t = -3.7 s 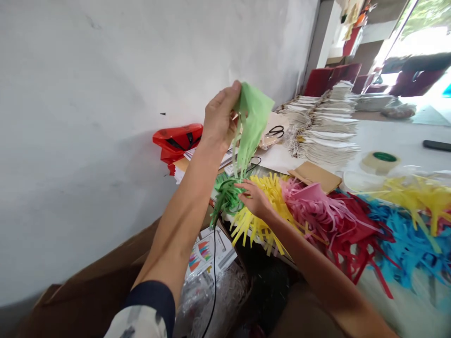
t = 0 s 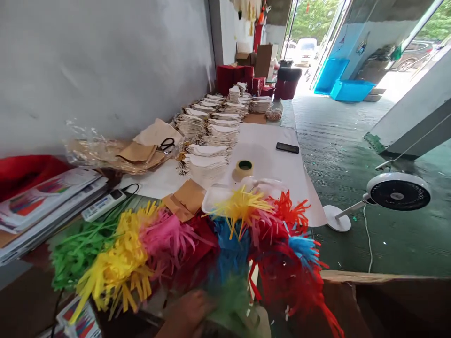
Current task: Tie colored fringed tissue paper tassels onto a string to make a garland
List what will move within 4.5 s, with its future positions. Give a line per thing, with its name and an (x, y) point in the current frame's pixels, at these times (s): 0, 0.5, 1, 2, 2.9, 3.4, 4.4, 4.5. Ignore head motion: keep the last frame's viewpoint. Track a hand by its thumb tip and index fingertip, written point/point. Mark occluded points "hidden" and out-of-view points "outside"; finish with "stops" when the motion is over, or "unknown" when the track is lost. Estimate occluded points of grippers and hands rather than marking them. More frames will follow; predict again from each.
light green fringed tissue sheet: (231, 302) (229, 296) (225, 299) (203, 332) (205, 330) (208, 332) (211, 329) (211, 329)
left hand: (194, 327)/(221, 307) (199, 319)/(218, 305) (203, 315)/(215, 311) outside (196, 330)/(195, 325) (198, 325)/(193, 319) outside outside

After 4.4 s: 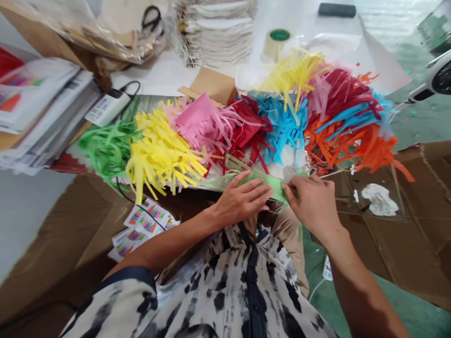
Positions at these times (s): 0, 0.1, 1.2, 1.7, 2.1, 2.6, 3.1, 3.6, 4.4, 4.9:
left hand: (268, 208)/(274, 196) (267, 208)/(274, 195) (231, 178)/(224, 179) (259, 210)/(265, 194) (270, 199)/(275, 190) (270, 202)/(273, 192) (257, 190)/(254, 190) (256, 180)/(246, 182) (238, 183)/(243, 187) (274, 206)/(275, 195)
right hand: (285, 185)/(291, 191) (285, 185)/(290, 191) (290, 206)/(282, 195) (294, 206)/(285, 198) (283, 202)/(279, 191) (280, 203)/(275, 195) (284, 194)/(285, 194) (282, 184)/(287, 189) (288, 201)/(279, 194) (284, 195)/(278, 192)

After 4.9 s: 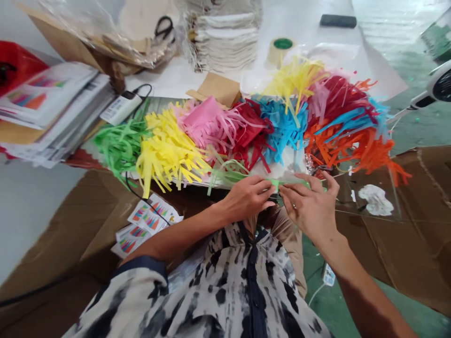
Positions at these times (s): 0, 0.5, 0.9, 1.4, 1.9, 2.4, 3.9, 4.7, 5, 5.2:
light green fringed tissue sheet: (273, 185) (272, 185) (272, 182) (270, 182) (267, 181) (271, 182) (274, 200) (251, 246) (248, 245) (233, 224)
left hand: (273, 202)/(274, 192) (268, 189)/(269, 184) (265, 182)/(258, 182) (258, 177)/(252, 177) (242, 176)/(248, 179) (265, 181)/(263, 181) (269, 206)/(274, 201) (278, 236)/(268, 228) (278, 233)/(268, 224) (261, 206)/(254, 199)
right hand: (283, 192)/(278, 190) (285, 187)/(283, 189) (284, 186)/(284, 185) (283, 183)/(287, 185) (290, 193)/(281, 189) (280, 187)/(281, 186) (285, 204)/(278, 201) (277, 215)/(273, 215) (276, 215)/(276, 220) (277, 161)/(270, 160)

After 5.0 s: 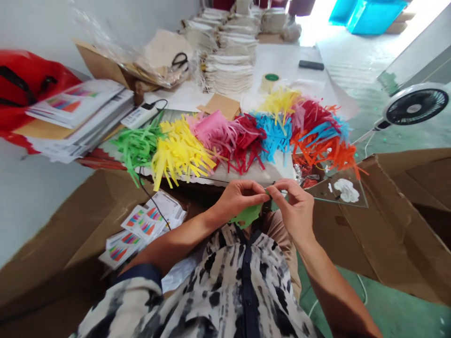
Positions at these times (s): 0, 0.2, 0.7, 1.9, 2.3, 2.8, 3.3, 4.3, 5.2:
light green fringed tissue sheet: (249, 212) (241, 202) (228, 188) (233, 171) (235, 177) (236, 180) (238, 181) (241, 180) (245, 183)
left hand: (271, 197)/(264, 198) (259, 181)/(254, 181) (233, 157)/(231, 160) (234, 154)/(233, 158) (239, 163)/(238, 164) (241, 168)/(242, 168) (243, 170)/(243, 171) (250, 168)/(246, 165) (251, 171)/(252, 174)
right hand: (270, 187)/(270, 194) (270, 150)/(265, 151) (247, 110)/(248, 110) (241, 150)/(237, 154) (246, 158)/(242, 158) (246, 163)/(242, 164) (247, 167)/(246, 168) (252, 169)/(253, 165) (256, 166)/(258, 173)

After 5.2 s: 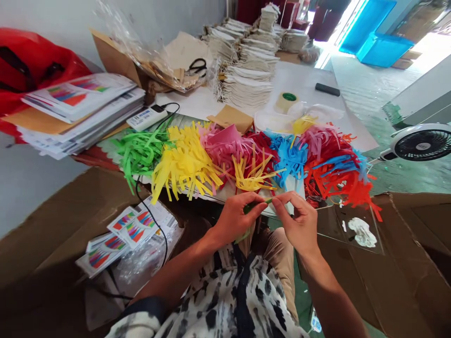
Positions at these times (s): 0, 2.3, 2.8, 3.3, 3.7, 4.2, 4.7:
light green fringed tissue sheet: (252, 207) (272, 132) stops
yellow tissue tassel: (252, 176) hidden (287, 125) stops
green fringed tissue sheet: (142, 150) (142, 150) (142, 150) (142, 150) (139, 151) (137, 141) (125, 131)
left hand: (268, 204)/(267, 206) (169, 151)/(173, 152) (122, 155)/(126, 154) (162, 160)/(169, 155) (180, 167)/(183, 159) (137, 154)/(145, 151) (126, 155)/(134, 152)

